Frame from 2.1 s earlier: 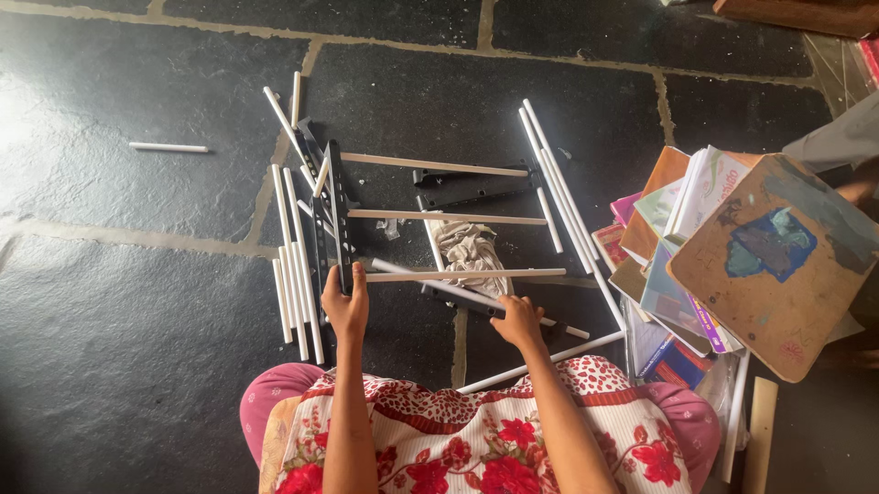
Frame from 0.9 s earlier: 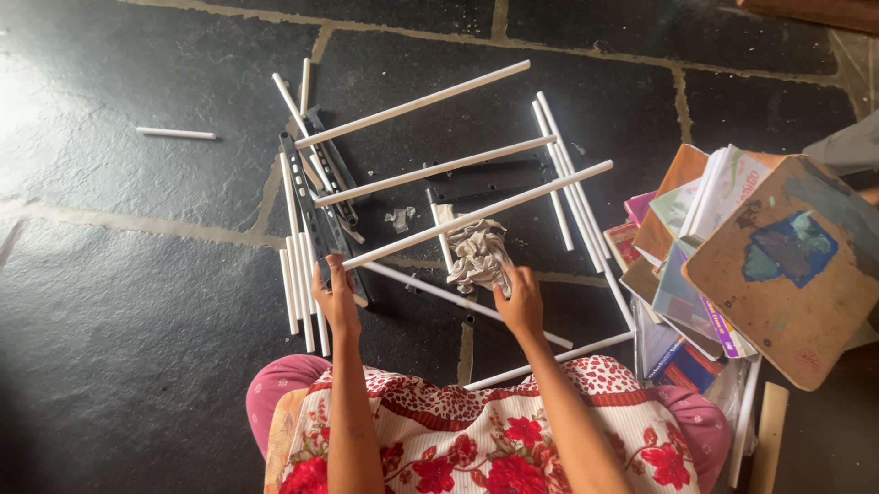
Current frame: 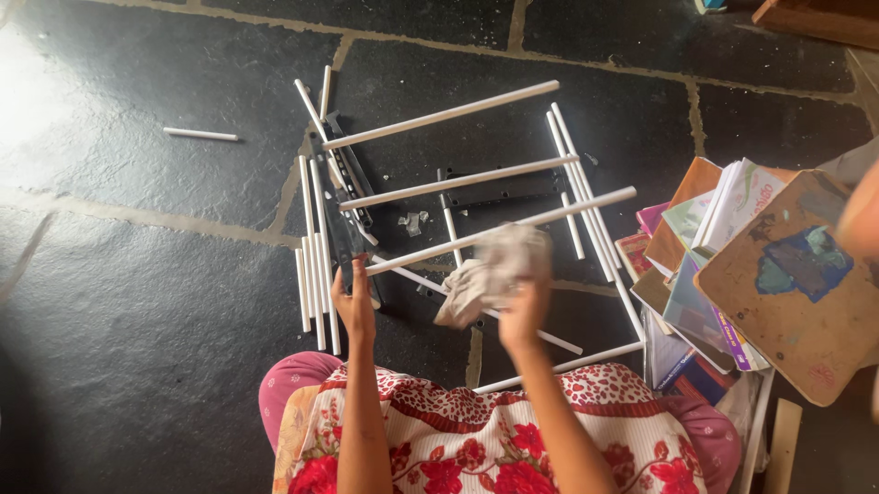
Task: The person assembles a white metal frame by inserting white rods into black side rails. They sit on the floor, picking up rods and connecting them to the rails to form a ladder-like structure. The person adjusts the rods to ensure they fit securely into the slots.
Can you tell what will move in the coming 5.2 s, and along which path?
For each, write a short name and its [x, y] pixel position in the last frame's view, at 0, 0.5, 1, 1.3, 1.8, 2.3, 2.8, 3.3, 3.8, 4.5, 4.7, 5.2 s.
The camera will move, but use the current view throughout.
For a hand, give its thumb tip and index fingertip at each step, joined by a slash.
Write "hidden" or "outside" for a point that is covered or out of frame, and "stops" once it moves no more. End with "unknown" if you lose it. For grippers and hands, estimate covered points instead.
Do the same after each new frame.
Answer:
rack frame with three long white rods: [405, 192] [412, 200] [412, 198] [420, 204] [390, 181] [254, 193] [271, 218] [250, 223] [229, 216] [238, 237] [241, 231] [231, 229]
crumpled beige cloth: [494, 272] [394, 258] [488, 250] [628, 250] [590, 299] stops
left hand: [357, 263]/[366, 257] [361, 266]/[370, 268] [356, 263]/[364, 268] [362, 265]/[370, 268] [332, 268]/[341, 279] [226, 304]/[237, 314] [248, 293]/[263, 310] [272, 280]/[282, 294] [271, 285]/[274, 293] [302, 272]/[296, 280] [308, 272]/[302, 276] [294, 274]/[282, 283]
right hand: [518, 269]/[525, 244] [400, 284]/[389, 258] [518, 238]/[519, 230] [639, 247]/[650, 226] [608, 272]/[619, 261] [524, 335]/[528, 317] [520, 334]/[525, 318] [517, 338]/[525, 333] [517, 339]/[524, 331] [425, 273]/[428, 254] [389, 251]/[386, 223] [402, 244]/[397, 225]

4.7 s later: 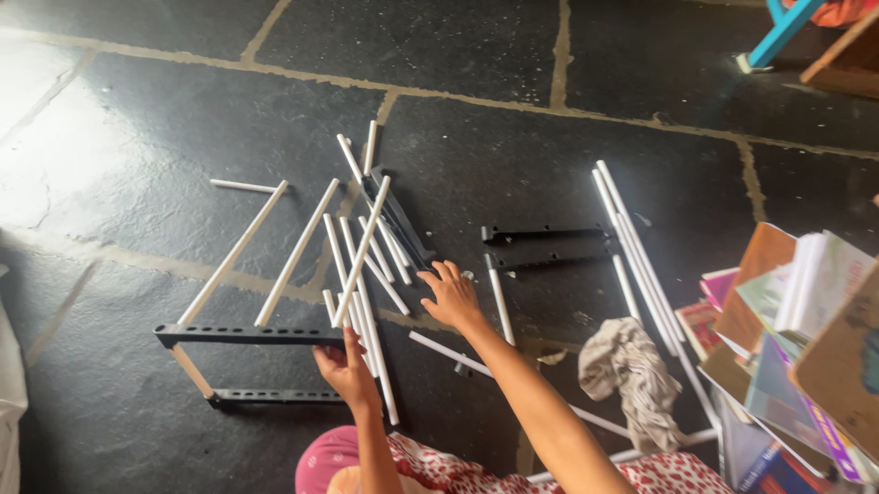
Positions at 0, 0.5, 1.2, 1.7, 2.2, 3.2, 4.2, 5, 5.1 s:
rack frame with three long white rods: [282, 285] [271, 282] [302, 283] [332, 260] [403, 247] [435, 260] [331, 252] [432, 254] [424, 250]
long white rod: [501, 376] [501, 376] [501, 376] [501, 376] [528, 350] [617, 337] stops
black plastic side rail: [500, 387] [500, 387] [500, 387] [500, 387] [500, 387] [538, 369] [510, 372] [501, 364] [502, 365]
black plastic side rail: [400, 225] [410, 241] [508, 306] [614, 302] [604, 302] stops
left hand: [346, 329]/[339, 333] [332, 331]/[318, 338] [336, 338]/[334, 324] [312, 359]/[324, 329] [330, 363]/[358, 334] [350, 340]/[379, 329] [255, 387]/[287, 358] [348, 341]/[379, 328] [352, 340]/[380, 325]
right hand: [424, 302]/[422, 273] [437, 294]/[432, 274] [537, 363]/[532, 359] [596, 366]/[607, 347] [541, 367]/[543, 357] [540, 360]/[531, 362] [529, 374]/[531, 355] [504, 407]/[519, 384] [509, 401]/[518, 381]

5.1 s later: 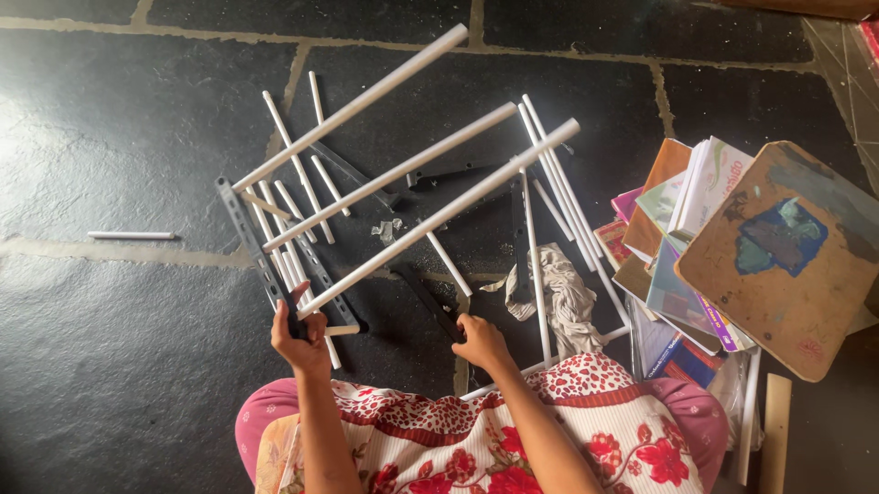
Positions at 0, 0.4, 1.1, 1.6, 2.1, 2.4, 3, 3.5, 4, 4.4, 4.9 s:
rack frame with three long white rods: [341, 206] [322, 198] [320, 195] [318, 197] [322, 199] [320, 198] [322, 198] [313, 198] [287, 198] stops
long white rod: [536, 268] [536, 268] [594, 248] [583, 271] stops
black plastic side rail: [521, 236] [521, 236] [521, 236] [522, 233] [602, 247] stops
black rail with two short white rods: [472, 215] [472, 215] [472, 215] [472, 215] [472, 215] [477, 204] [491, 182] [469, 192] [383, 331] [390, 282] [396, 279]
left hand: [277, 303]/[307, 286] [286, 299]/[306, 278] [302, 284]/[308, 270] [301, 285]/[307, 272] [304, 287]/[310, 270] [302, 292]/[309, 274] [300, 292]/[307, 276] [288, 294]/[298, 278] [257, 309]/[270, 287] [260, 306]/[273, 285] [252, 313]/[268, 290]
right hand: [454, 345]/[461, 326] [458, 316]/[475, 312] [558, 294]/[587, 287] [514, 283]/[517, 269] [467, 291]/[473, 273] [474, 267]/[474, 265] [611, 243]/[601, 245] [599, 256]/[587, 252] [459, 329]/[453, 329] [415, 332]/[413, 310] [420, 329]/[428, 316]

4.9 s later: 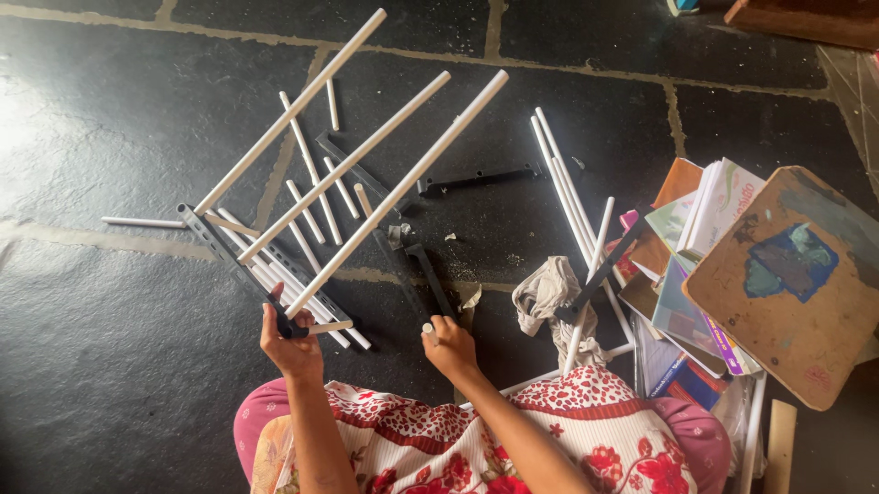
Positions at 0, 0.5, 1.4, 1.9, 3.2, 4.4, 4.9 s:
rack frame with three long white rods: [305, 202] [356, 211] [332, 217] [374, 222] [337, 199] [264, 265] [279, 209]
black plastic side rail: [439, 292] [439, 292] [439, 292] [439, 292] [568, 234] [530, 214] [519, 217]
black rail with two short white rods: [405, 281] [450, 260] [475, 258] stops
left hand: [262, 307]/[279, 286] [281, 304]/[302, 290] [254, 305]/[280, 292] [286, 296]/[302, 293] [266, 302]/[279, 292] [366, 316]/[333, 303] [360, 309]/[348, 306]
right hand: [425, 332]/[434, 321] [484, 305]/[495, 300] [480, 309]/[497, 299] [482, 311]/[498, 299] [565, 275]/[557, 275] [541, 276]/[553, 258] [540, 277]/[553, 260]

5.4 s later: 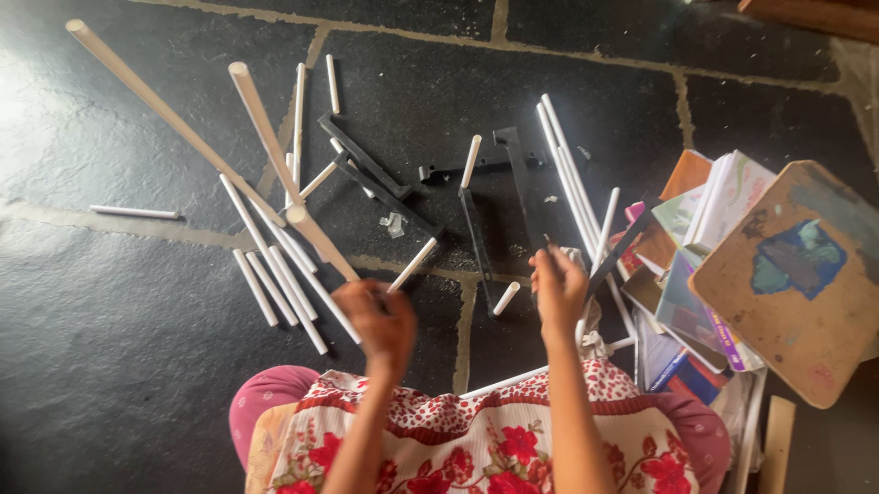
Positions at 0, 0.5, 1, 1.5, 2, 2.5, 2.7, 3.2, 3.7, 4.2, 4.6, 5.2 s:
black plastic side rail: [525, 203] [519, 193] [498, 196] [485, 195] [496, 197] [489, 200] [489, 201] [488, 199] [484, 199] [495, 198] [482, 199] [478, 199]
left hand: [382, 287]/[377, 286] [516, 320]/[503, 282] [499, 309]/[497, 304] [498, 310]/[499, 299] [500, 310]/[499, 302] [500, 312]/[498, 303] [500, 311]/[499, 303] [501, 309]/[500, 300] [517, 303]/[512, 288] [514, 301]/[515, 286] [515, 302]/[518, 291] [504, 303]/[505, 289]
right hand: [539, 254]/[541, 243] [535, 244]/[538, 230] [512, 247]/[526, 227] [500, 252]/[510, 227] [503, 255]/[517, 229] [496, 252]/[511, 219] [497, 252]/[510, 221] [495, 249]/[509, 214] [495, 250]/[507, 213] [497, 248]/[514, 215] [491, 249]/[504, 213] [487, 252]/[501, 218]

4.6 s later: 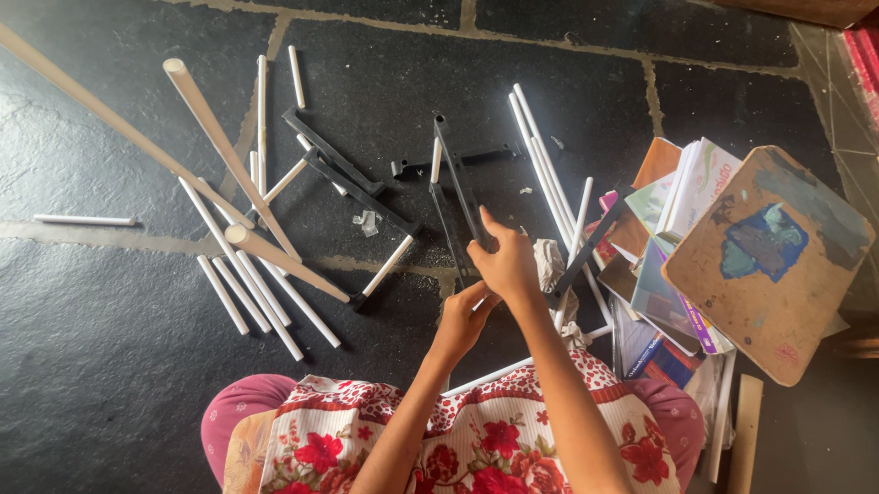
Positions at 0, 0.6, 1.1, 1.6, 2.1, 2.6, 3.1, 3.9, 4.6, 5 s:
rack frame with three long white rods: [255, 193] [255, 193] [255, 193] [255, 193] [255, 193] [255, 193] [255, 193] [255, 193] [245, 186] [292, 203]
black plastic side rail: [461, 192] [458, 192] [506, 238] [498, 243] [496, 242] [495, 241] [496, 238] [485, 252] [498, 233] [500, 221]
black rail with two short white rods: [449, 240] [445, 240] [489, 288] [490, 292] [489, 290] [488, 287] [488, 288] [494, 297] [488, 278] [486, 271]
left hand: [498, 297]/[500, 285] [487, 298]/[488, 283] [432, 271]/[427, 247] [456, 208]/[454, 191] [452, 210]/[447, 186] [450, 212]/[446, 181] [439, 192]/[452, 183] [448, 223]/[431, 217] [331, 268]/[327, 259] [339, 269]/[343, 255]
right hand: [473, 243]/[485, 205] [468, 246]/[482, 210] [537, 295]/[546, 255] [452, 206]/[449, 177] [453, 208]/[449, 178] [453, 209]/[449, 180] [455, 199]/[452, 171] [478, 233]/[483, 212] [541, 275]/[526, 285] [531, 276]/[523, 284]

